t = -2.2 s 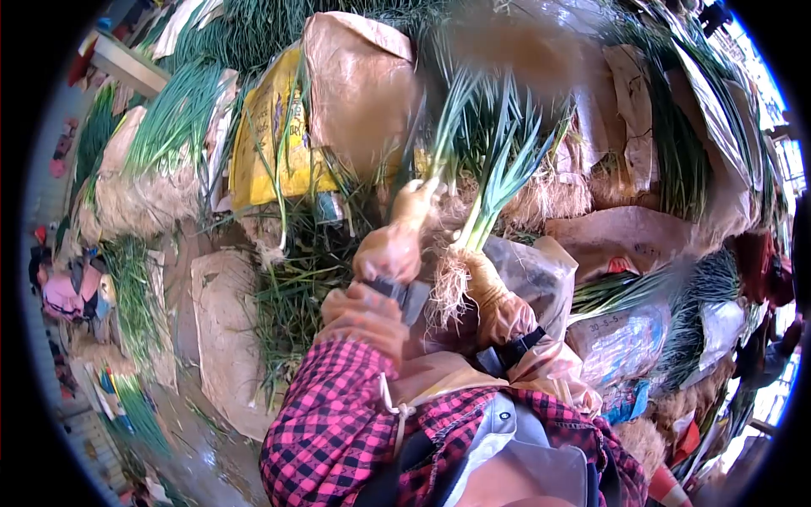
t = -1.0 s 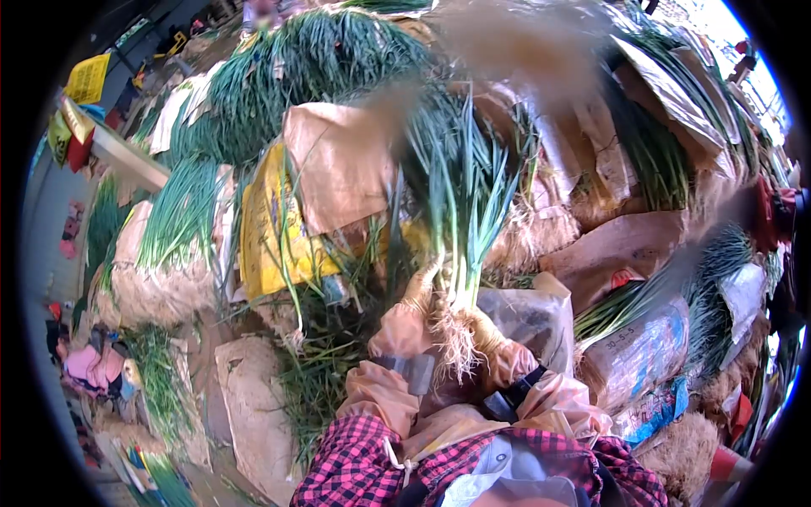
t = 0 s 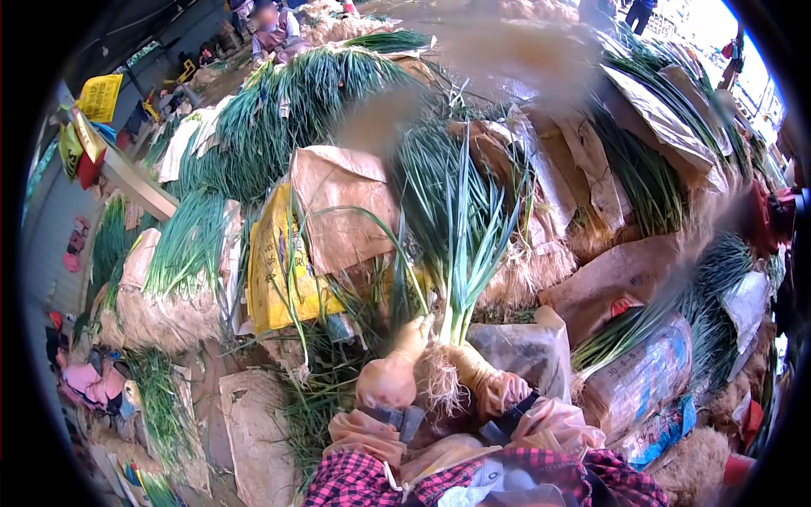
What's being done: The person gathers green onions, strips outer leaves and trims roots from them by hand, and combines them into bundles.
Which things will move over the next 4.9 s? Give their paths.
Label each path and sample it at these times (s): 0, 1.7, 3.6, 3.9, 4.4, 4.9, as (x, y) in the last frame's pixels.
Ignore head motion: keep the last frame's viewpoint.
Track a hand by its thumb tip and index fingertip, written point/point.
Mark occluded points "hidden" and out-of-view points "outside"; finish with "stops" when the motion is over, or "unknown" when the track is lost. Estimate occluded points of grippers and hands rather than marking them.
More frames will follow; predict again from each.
bundle of green onions: (461, 276) (524, 254) (452, 302) stops
loose clump of untrimmed green onions: (424, 190) (438, 218) (389, 252) stops
left hand: (429, 312)/(426, 315) (439, 265)/(428, 262) (407, 336)/(398, 330) (412, 311)/(414, 310) (397, 316)/(417, 315) (417, 310)/(414, 311)
right hand: (437, 345)/(431, 337) (526, 300)/(513, 286) (435, 341)/(427, 339) (442, 336)/(432, 336) (451, 338)/(441, 340) (442, 343)/(430, 341)

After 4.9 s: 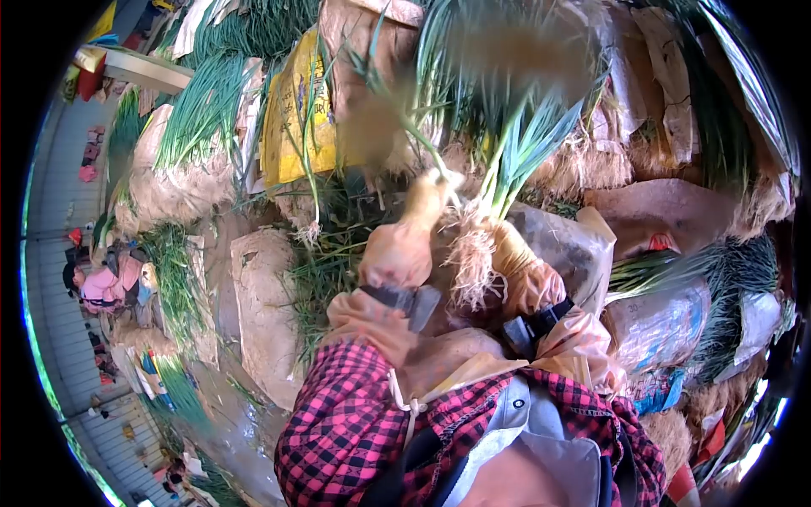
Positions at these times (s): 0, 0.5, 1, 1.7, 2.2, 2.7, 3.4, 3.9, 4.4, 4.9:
loose clump of untrimmed green onions: (431, 95) (431, 95) (446, 86) (447, 76) stops
left hand: (452, 174)/(448, 174) (467, 141)/(460, 145) (420, 149)/(424, 150) (404, 198)/(417, 196) (467, 168)/(457, 170) (466, 159)/(451, 155) (429, 194)/(435, 207) (473, 183)/(468, 187) (464, 151)/(476, 161) (409, 229)/(416, 232)
right hand: (478, 219)/(463, 213) (484, 212)/(469, 207) (484, 211)/(470, 197) (478, 214)/(468, 210) (472, 218)/(465, 213) (470, 216)/(467, 213) (481, 212)/(476, 204) (481, 216)/(474, 211) (495, 212)/(480, 204) (480, 214)/(474, 209)

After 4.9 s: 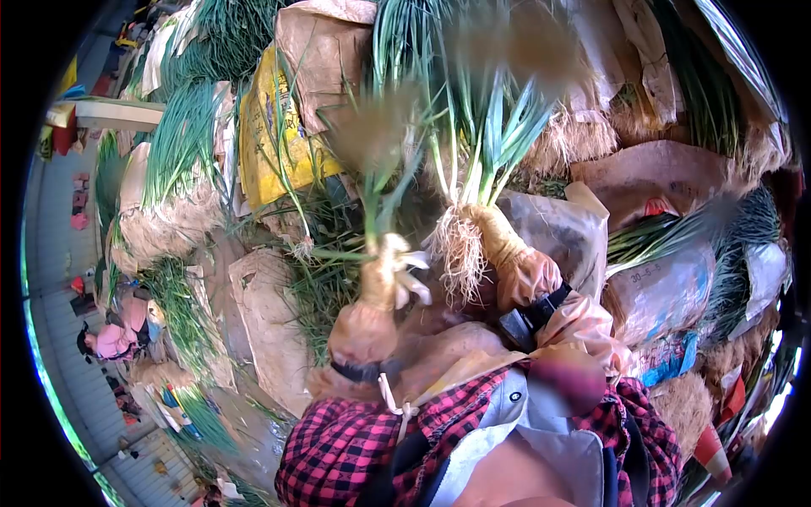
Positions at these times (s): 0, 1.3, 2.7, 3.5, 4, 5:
bundle of green onions: (482, 158) (546, 188) (724, 463) (696, 281) (677, 288) (661, 254)
left hand: (390, 236)/(399, 237) (451, 100)/(455, 110) (506, 243)/(502, 238) (493, 246)/(487, 243) (496, 233)/(491, 233) (416, 271)/(410, 277)
right hand: (461, 208)/(455, 203) (547, 281)/(535, 277) (731, 471)/(746, 444) (659, 294)/(655, 280) (639, 310)/(636, 298) (575, 330)/(571, 326)

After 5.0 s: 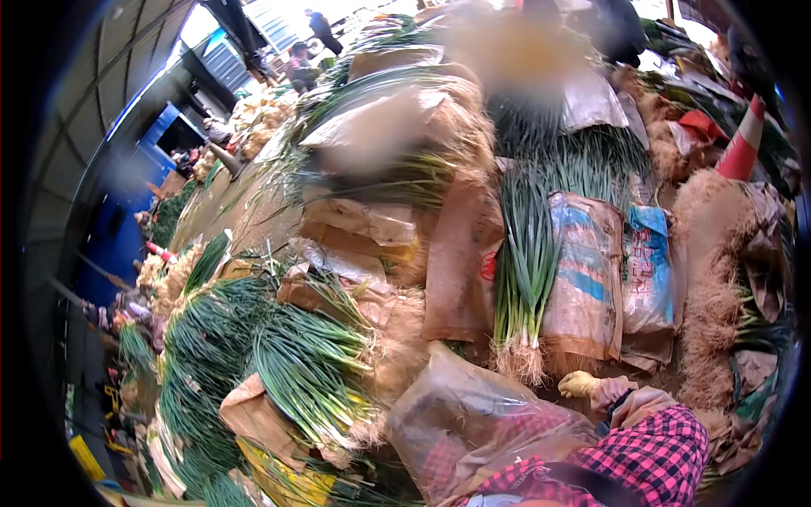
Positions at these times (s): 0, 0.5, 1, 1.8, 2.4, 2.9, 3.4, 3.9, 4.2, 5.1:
bundle of green onions: hidden hidden hidden hidden hidden (283, 442) (318, 437) (320, 448) (316, 438) (339, 425)
left hand: (422, 486)/(425, 492) (421, 466)/(425, 472) (418, 429)/(423, 437) (346, 424)/(330, 419) (303, 457)/(285, 450) (316, 465)/(316, 463) (324, 455)/(318, 454) (333, 451)/(333, 455) (324, 466)/(331, 463) (341, 461)/(354, 462)
right hand: (558, 383)/(556, 384) (562, 416)/(563, 409) unknown

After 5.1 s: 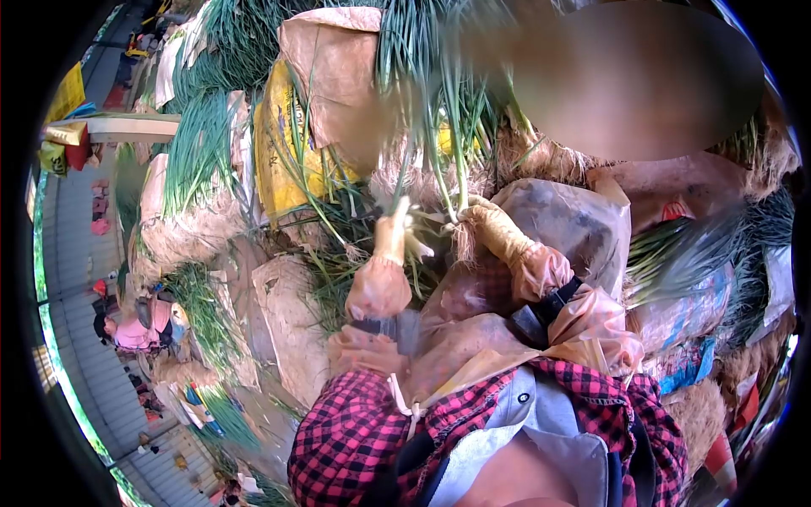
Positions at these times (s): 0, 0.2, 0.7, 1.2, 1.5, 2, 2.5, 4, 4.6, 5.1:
bundle of green onions: (450, 158) (457, 155) (466, 155) (469, 151) (473, 149) (499, 145) (487, 161) (478, 151) stops
left hand: (401, 194)/(410, 204) (446, 160)/(444, 174) (395, 279)/(377, 258) (455, 162)/(440, 152) (445, 135)/(443, 127) (426, 138)/(404, 125) (453, 180)/(453, 177) (404, 136)/(409, 136) (446, 224)/(454, 224) (467, 206)/(457, 187)
right hand: (463, 208)/(458, 203) (464, 208)/(455, 199) (474, 193)/(467, 191) (461, 218)/(455, 207) (470, 217)/(461, 203) (472, 204)/(467, 186) (464, 213)/(460, 205) (481, 204)/(472, 195) (486, 205)/(472, 198) (490, 196)/(479, 192)

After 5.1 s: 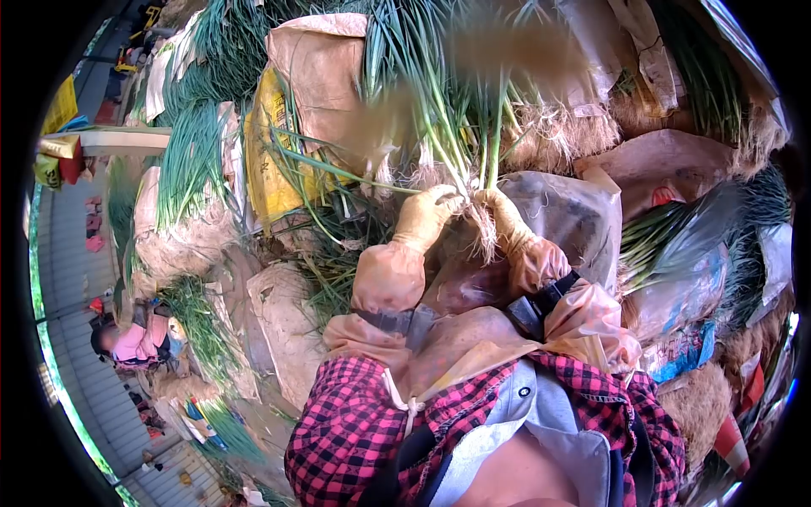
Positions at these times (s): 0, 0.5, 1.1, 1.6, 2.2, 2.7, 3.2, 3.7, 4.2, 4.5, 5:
bundle of green onions: (466, 146) (464, 141) (465, 146) (474, 137) (475, 136) (476, 133) (476, 137) (474, 136) (489, 132) (467, 133) (472, 132)
left hand: (457, 198)/(446, 180) (420, 247)/(415, 232) (456, 187)/(452, 185) (436, 146)/(440, 143) (451, 167)/(444, 163) (446, 157)/(439, 165) (429, 163)/(432, 171) (439, 183)/(442, 180) (432, 144)/(431, 144) (444, 175)/(447, 170) (435, 130)/(420, 125)
right hand: (478, 188)/(467, 184) (480, 175)/(463, 181) (462, 197)/(458, 181) (469, 194)/(463, 184) (466, 186)/(459, 185) (462, 200)/(457, 201) (461, 202)/(453, 201) (466, 192)/(462, 186) (471, 193)/(463, 183) (461, 196)/(454, 187) (463, 202)/(457, 192)

